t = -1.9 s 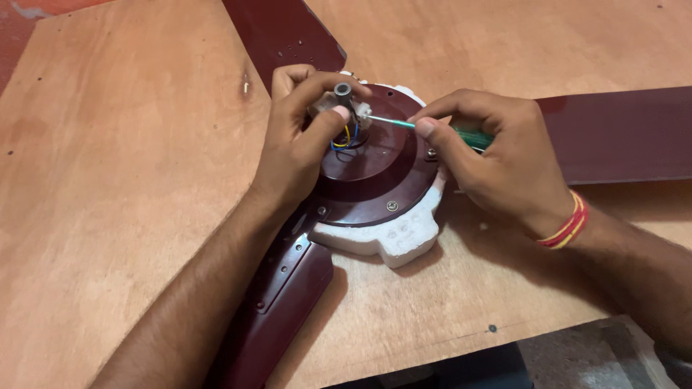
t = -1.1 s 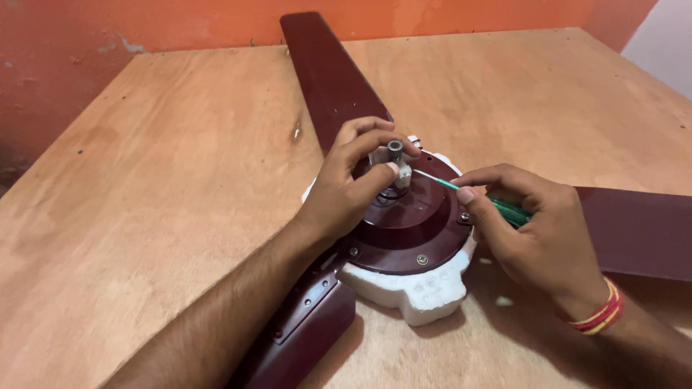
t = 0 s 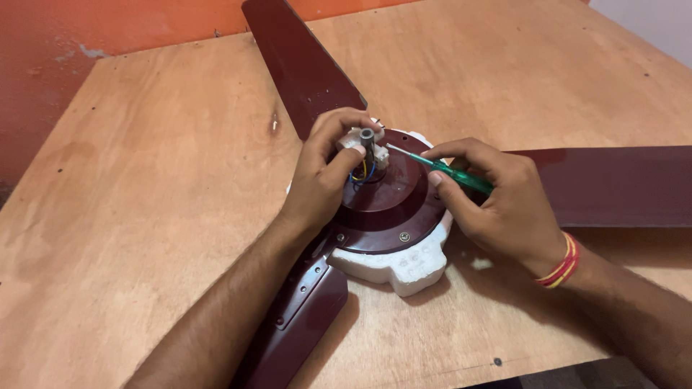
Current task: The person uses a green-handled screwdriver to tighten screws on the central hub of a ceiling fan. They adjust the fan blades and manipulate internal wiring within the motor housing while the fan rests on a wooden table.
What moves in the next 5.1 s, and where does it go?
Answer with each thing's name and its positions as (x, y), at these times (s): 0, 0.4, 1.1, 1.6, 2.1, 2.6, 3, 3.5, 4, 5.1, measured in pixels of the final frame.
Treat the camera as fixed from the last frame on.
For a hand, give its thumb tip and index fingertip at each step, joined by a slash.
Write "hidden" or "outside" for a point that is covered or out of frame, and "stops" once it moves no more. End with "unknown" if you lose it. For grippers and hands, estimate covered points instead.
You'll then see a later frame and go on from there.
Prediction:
green-handled screwdriver: (441, 168) (411, 163) (433, 163) (428, 166) (424, 167) (417, 174) (423, 163) stops
right hand: (432, 179)/(430, 154) (417, 176)/(409, 147) (437, 179)/(425, 147) (433, 183)/(420, 153) (434, 182)/(410, 155) (441, 184)/(408, 161) (438, 178)/(413, 151) (438, 179)/(410, 157) (445, 179)/(415, 151) (435, 176)/(414, 148)

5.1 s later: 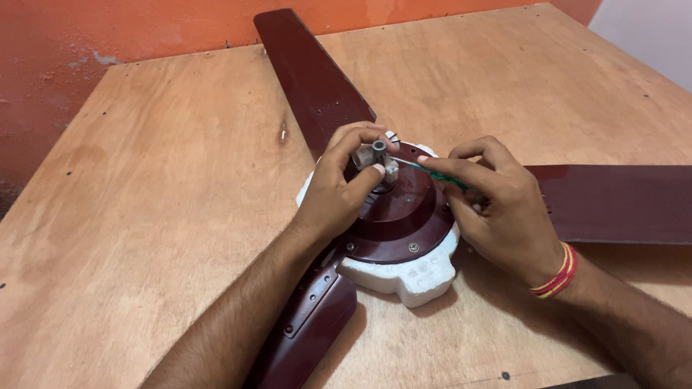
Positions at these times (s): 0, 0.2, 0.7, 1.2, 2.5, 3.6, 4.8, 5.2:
green-handled screwdriver: (435, 174) (436, 175) (443, 175) (442, 188) (443, 176) stops
left hand: (376, 171)/(391, 150) (381, 171)/(390, 150) (387, 164)/(387, 149) (388, 175)/(390, 156) (392, 176)/(390, 157) (389, 175)/(392, 155) (382, 175)/(393, 148) (380, 176)/(394, 148)
right hand: (444, 189)/(425, 161) (440, 190)/(426, 161) (444, 188)/(441, 165) (442, 203)/(440, 181) (454, 184)/(447, 166) (445, 190)/(441, 170) stops

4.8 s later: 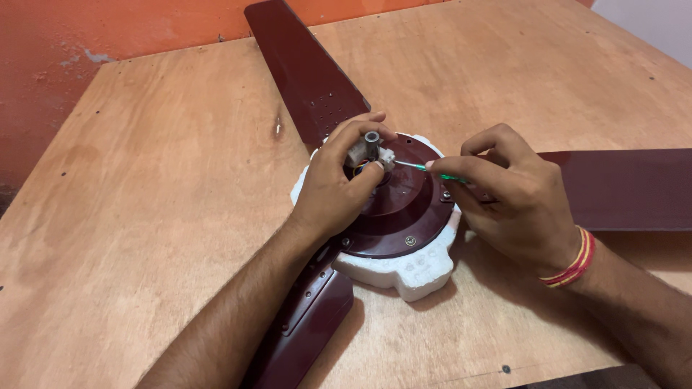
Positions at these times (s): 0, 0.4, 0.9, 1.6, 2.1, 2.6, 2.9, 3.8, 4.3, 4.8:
green-handled screwdriver: (441, 174) (442, 172) (421, 166) (449, 167) (439, 175) (442, 173) (442, 171) (446, 172) (451, 172) (444, 174)

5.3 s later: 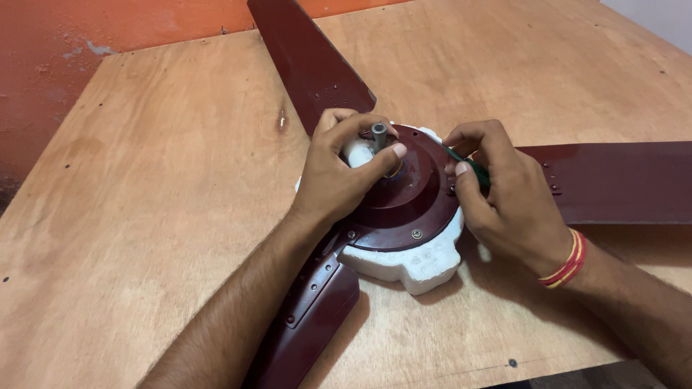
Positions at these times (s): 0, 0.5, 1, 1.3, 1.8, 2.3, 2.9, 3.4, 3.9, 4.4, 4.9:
green-handled screwdriver: (469, 165) (420, 156) (430, 134) (431, 152) (425, 171) (432, 145) (421, 173) (447, 139) (440, 142) (441, 147) (428, 145)
left hand: (398, 153)/(391, 136) (379, 148)/(389, 134) (390, 148)/(389, 134) (388, 144)/(387, 132) (377, 151)/(390, 135) (387, 147)/(390, 135) (386, 152)/(392, 133) stops
right hand: (457, 163)/(455, 139) (400, 159)/(407, 139) (401, 139)/(401, 141) (406, 150)/(406, 134) (399, 147)/(405, 137) (402, 151)/(403, 144) (404, 152)/(402, 139) (410, 141)/(406, 141) (405, 150)/(404, 143) (408, 149)/(406, 137) (407, 144)/(399, 142)

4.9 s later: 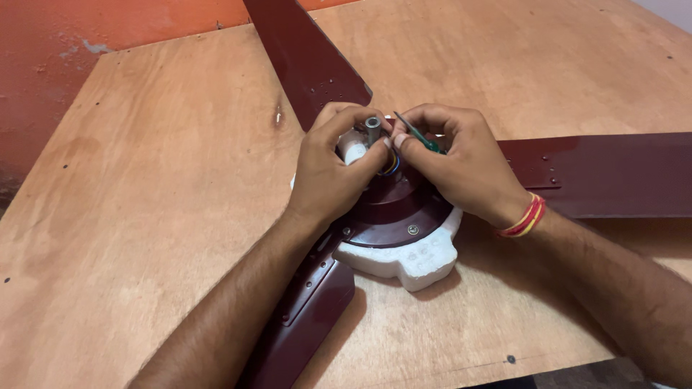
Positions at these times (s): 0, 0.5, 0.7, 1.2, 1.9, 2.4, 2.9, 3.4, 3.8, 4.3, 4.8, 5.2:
green-handled screwdriver: (421, 137) (440, 143) (445, 145) (442, 145) (448, 130) (446, 133) (437, 138) (438, 137) (439, 140) (428, 143) (421, 143) (431, 140)
right hand: (400, 138)/(391, 135) (415, 138)/(405, 132) (412, 136)/(401, 129) (398, 144)/(392, 124) (398, 142)/(398, 129) (397, 142)/(394, 126) (397, 144)/(396, 132) (398, 141)/(398, 131) (404, 139)/(403, 125) (399, 140)/(397, 134) (398, 144)/(393, 138) (407, 140)/(404, 130)

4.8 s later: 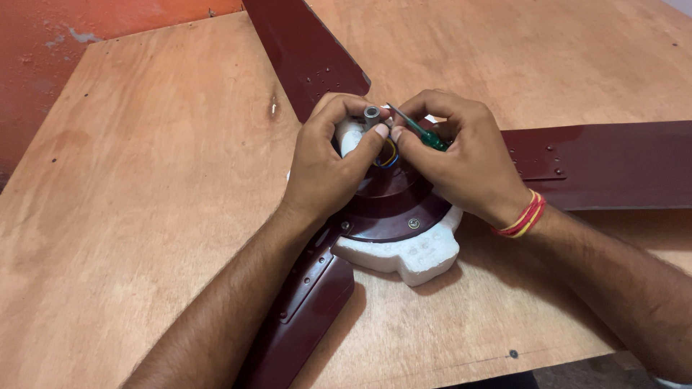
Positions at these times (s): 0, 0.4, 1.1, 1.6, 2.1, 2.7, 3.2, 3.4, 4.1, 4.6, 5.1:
green-handled screwdriver: (422, 132) (432, 129) (431, 135) (420, 134) (433, 133) (418, 132) (448, 103) (445, 126) (437, 133) (445, 136) (445, 141)
right hand: (398, 133)/(393, 128) (407, 129)/(404, 118) (396, 134)/(398, 119) (397, 133)/(393, 120) (403, 134)/(404, 121) (393, 135)/(389, 126) (429, 122)/(431, 136) (418, 124)/(411, 125) (395, 130)/(397, 119) stops

